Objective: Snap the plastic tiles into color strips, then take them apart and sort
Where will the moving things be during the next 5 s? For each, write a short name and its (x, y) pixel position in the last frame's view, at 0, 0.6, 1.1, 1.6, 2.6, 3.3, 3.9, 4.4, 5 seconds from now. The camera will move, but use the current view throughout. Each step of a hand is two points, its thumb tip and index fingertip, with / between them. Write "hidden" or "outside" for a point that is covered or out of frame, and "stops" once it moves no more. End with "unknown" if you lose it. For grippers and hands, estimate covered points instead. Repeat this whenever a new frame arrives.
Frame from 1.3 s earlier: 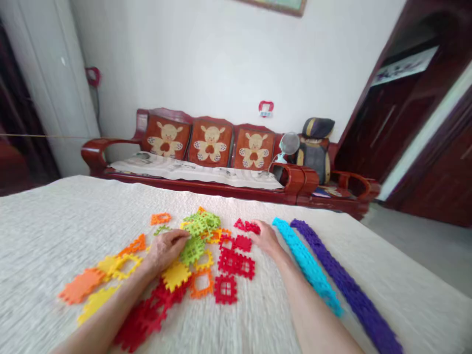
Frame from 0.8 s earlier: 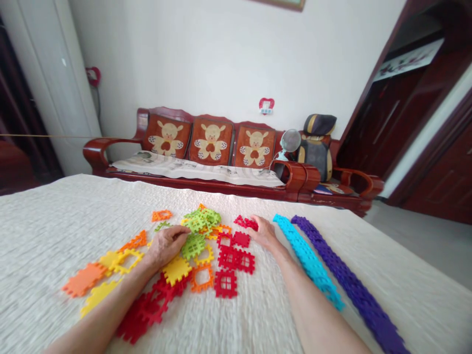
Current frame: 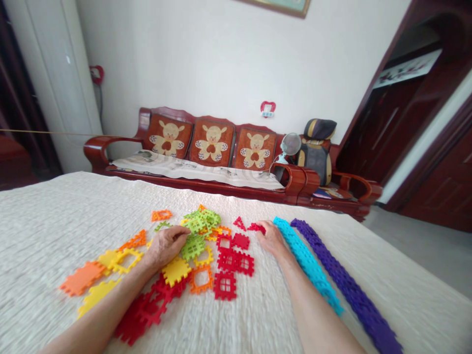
red triangle tile: (257, 228) (256, 225) (255, 229) (256, 226) (252, 227) (263, 218) hidden hidden hidden
right hand: (260, 230)/(255, 225) (265, 219)/(261, 216) (263, 229)/(254, 225) (259, 229)/(255, 221) (258, 232)/(250, 222) (267, 223)/(261, 218) (253, 222)/(246, 212) (246, 225)/(247, 224) (250, 228)/(240, 222)

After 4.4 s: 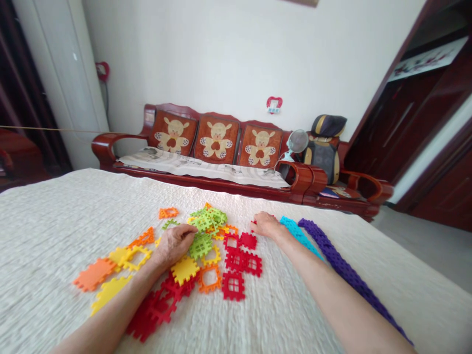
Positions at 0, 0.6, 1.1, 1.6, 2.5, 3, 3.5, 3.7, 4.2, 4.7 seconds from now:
red triangle tile: (254, 223) (250, 223) (258, 212) (271, 214) stops
solid red square tile: (248, 241) (248, 241) (248, 241) (248, 241) (248, 241) (247, 240) (262, 234) (263, 237) (267, 233) (267, 240)
right hand: (253, 224)/(253, 223) (257, 227)/(247, 221) (262, 217)/(255, 211) (272, 215)/(272, 213) (272, 223)/(266, 214) (251, 239)/(249, 233) (268, 240)/(264, 233) (266, 245)/(266, 229) (266, 235)/(264, 234) (273, 235)/(270, 229)

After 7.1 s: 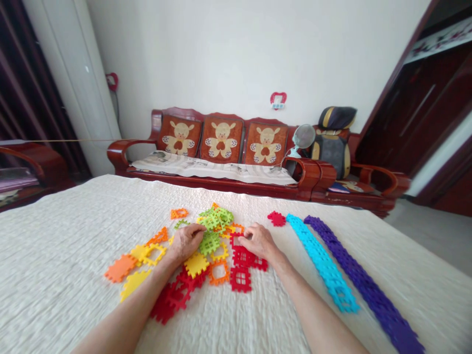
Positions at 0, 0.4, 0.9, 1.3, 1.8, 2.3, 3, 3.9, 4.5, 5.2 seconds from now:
red square frame tile: (237, 240) (257, 223) (259, 229) (276, 219) (276, 219) (277, 220) stops
right hand: (242, 238)/(245, 240) (261, 221)/(261, 220) (256, 230)/(263, 222) (272, 221)/(281, 214) (275, 223)/(282, 217) (273, 221)/(280, 216) (282, 259)/(276, 254) (267, 264)/(269, 254) (273, 261)/(273, 260) (273, 256)/(271, 255)

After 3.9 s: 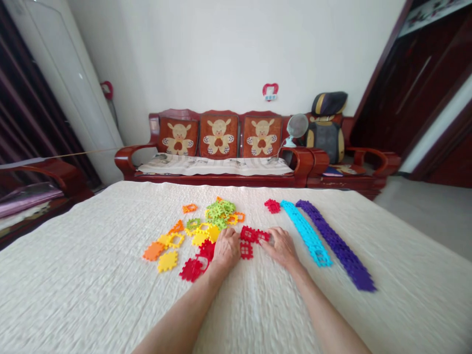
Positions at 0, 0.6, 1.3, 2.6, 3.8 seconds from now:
red window tile: (263, 237) (263, 238) (261, 236) (270, 237) (274, 209)
left hand: (236, 240)/(240, 241) (240, 236)/(243, 227) (244, 237)/(244, 239) (242, 237)/(242, 227) (243, 237)/(243, 228)
right hand: (264, 240)/(265, 233) (268, 237)/(268, 236) (267, 233)/(266, 233) (266, 240)/(273, 228) (271, 212)/(280, 207)

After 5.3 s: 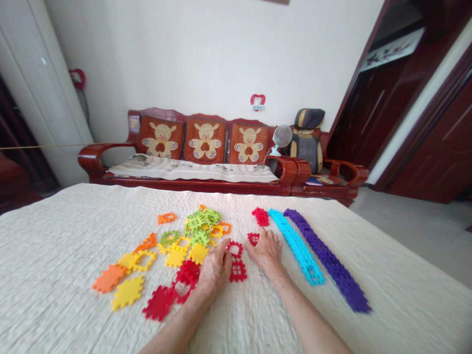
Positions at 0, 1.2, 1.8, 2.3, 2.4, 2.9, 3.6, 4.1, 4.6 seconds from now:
red window tile: (254, 239) (262, 222) (263, 221) (263, 221) (263, 221) (263, 221) hidden hidden hidden
red arch frame tile: (234, 249) (234, 249) (235, 248) (258, 238) (262, 239) (263, 234) (264, 225) stops
right hand: (249, 241)/(260, 230) (260, 224)/(269, 218) (239, 247)/(242, 246) (263, 234)/(262, 230) (265, 234)/(266, 230) (261, 238)/(268, 226) (264, 231)/(270, 219) (263, 230)/(271, 220) (263, 253)/(261, 239)

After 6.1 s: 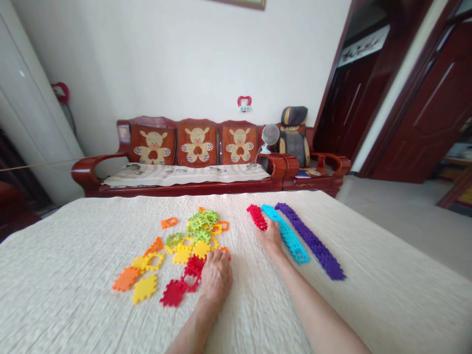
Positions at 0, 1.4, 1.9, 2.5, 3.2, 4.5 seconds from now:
red heart cutout tile: (190, 281) (190, 281) (190, 281) (190, 281) (190, 281) (239, 259)
red cutout square tile: (195, 266) (195, 266) (203, 263) (220, 256) (253, 249) (255, 248)
solid red square tile: (174, 293) (174, 293) (174, 293) (174, 293) (174, 293) (252, 258)
solid yellow square tile: (201, 250) (201, 250) (201, 250) (222, 246) (232, 239) (232, 239)
left hand: (224, 262)/(229, 260) (220, 258)/(229, 248) (207, 265)/(196, 252) (222, 262)/(216, 244) (231, 253)/(224, 242) (228, 246)/(232, 248)
right hand: (259, 227)/(264, 218) (248, 234)/(245, 226) (258, 252)/(257, 242) (262, 255)/(261, 250) (269, 251)/(265, 244) (263, 257)/(261, 245)

